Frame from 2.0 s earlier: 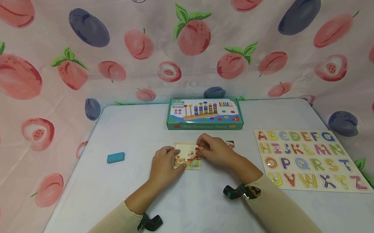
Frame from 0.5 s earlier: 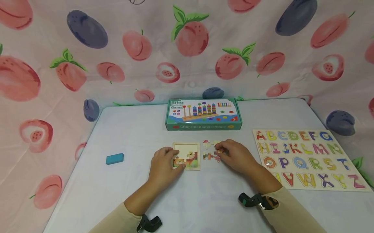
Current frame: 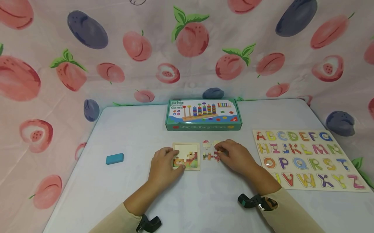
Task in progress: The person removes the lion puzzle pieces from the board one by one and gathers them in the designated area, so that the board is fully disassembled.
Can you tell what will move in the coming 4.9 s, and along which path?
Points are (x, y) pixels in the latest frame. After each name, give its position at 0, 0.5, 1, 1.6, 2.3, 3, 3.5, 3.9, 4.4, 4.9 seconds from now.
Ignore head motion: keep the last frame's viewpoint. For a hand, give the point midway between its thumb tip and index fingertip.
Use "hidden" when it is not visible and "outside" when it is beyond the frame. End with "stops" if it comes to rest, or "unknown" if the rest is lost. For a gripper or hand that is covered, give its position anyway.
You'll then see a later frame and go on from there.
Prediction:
cream and red edge puzzle piece: (192, 156) (192, 156) (192, 156) (191, 156) (191, 155) (192, 154) (208, 153) (217, 155) (227, 155) (229, 155)
left hand: (182, 159) (184, 159) (190, 159) stops
right hand: (217, 151) (213, 149) (200, 152) (193, 153) (194, 153) (195, 152) (210, 150) (218, 152) (228, 154) (230, 154)

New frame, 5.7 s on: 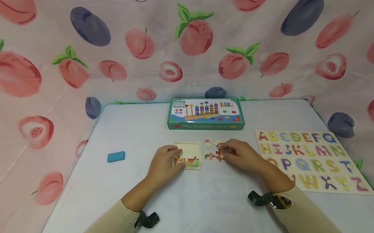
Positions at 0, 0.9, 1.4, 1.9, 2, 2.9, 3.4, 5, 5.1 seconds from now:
orange lion corner puzzle piece: (179, 161) (179, 161) (180, 161) (180, 161) (180, 161) (179, 161) (180, 161) (207, 163) (208, 163)
right hand: (222, 152) (185, 155) (182, 157) (183, 159) (183, 158) (183, 157) (182, 159) (208, 159) (209, 159)

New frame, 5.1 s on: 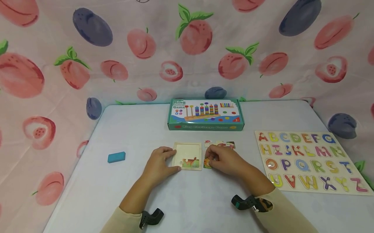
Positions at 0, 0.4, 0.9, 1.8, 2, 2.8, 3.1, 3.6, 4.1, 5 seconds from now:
right hand: (209, 160) (210, 162) (212, 160) (193, 155) (190, 155) (188, 162) stops

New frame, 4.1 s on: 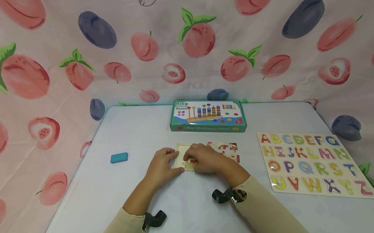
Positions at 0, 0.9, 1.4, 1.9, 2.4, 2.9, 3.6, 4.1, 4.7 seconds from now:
green and orange edge puzzle piece: (189, 164) (189, 164) (189, 164) (188, 164) (190, 163) (196, 163) (210, 163) (221, 168) (223, 169)
right hand: (192, 164) (191, 163) (193, 164) (189, 161) (191, 159) (197, 159) (212, 160) (223, 166) (224, 168)

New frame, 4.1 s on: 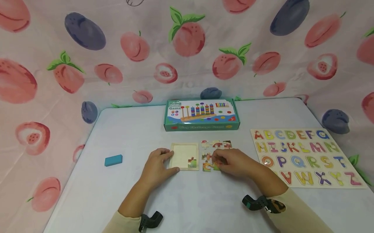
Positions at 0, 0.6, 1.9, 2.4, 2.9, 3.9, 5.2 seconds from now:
green and red corner puzzle piece: (192, 163) (192, 163) (192, 163) (192, 163) (193, 163) (193, 162) (213, 166)
right hand: (217, 164) (218, 166) (199, 158) (190, 163) (191, 164) (191, 162) (213, 163)

